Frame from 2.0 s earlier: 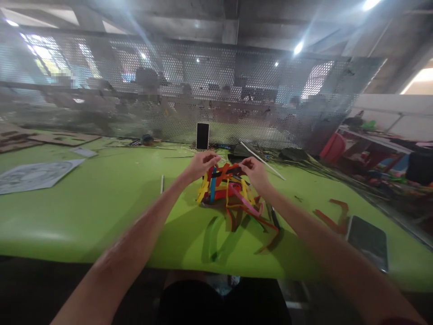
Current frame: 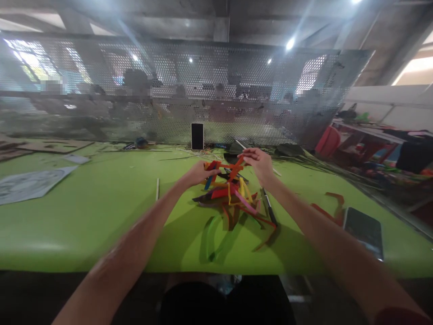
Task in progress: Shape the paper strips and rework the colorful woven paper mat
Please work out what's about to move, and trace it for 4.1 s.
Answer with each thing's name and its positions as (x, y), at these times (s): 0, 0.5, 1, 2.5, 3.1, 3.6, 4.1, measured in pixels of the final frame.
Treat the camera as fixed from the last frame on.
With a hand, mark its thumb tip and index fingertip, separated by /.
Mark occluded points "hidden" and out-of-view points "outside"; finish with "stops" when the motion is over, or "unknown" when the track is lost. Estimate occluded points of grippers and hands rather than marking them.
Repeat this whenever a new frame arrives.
bunch of colorful woven paper strips: (213, 171) (207, 165) (211, 163) (220, 165) (215, 161) (222, 168) (221, 170)
folded orange paper strip: (236, 168) (256, 161) (244, 182) hidden hidden hidden hidden
left hand: (222, 172)/(213, 176) (218, 161)/(208, 165) (216, 160)/(210, 162) (223, 167)/(219, 167) (205, 160)/(202, 158) (210, 172)/(212, 172) (206, 173)/(211, 175)
right hand: (242, 159)/(243, 154) (265, 153)/(267, 149) (244, 170)/(246, 166) (230, 178)/(231, 165) (246, 165)/(239, 160) (243, 165)/(236, 161) (242, 167)/(238, 164)

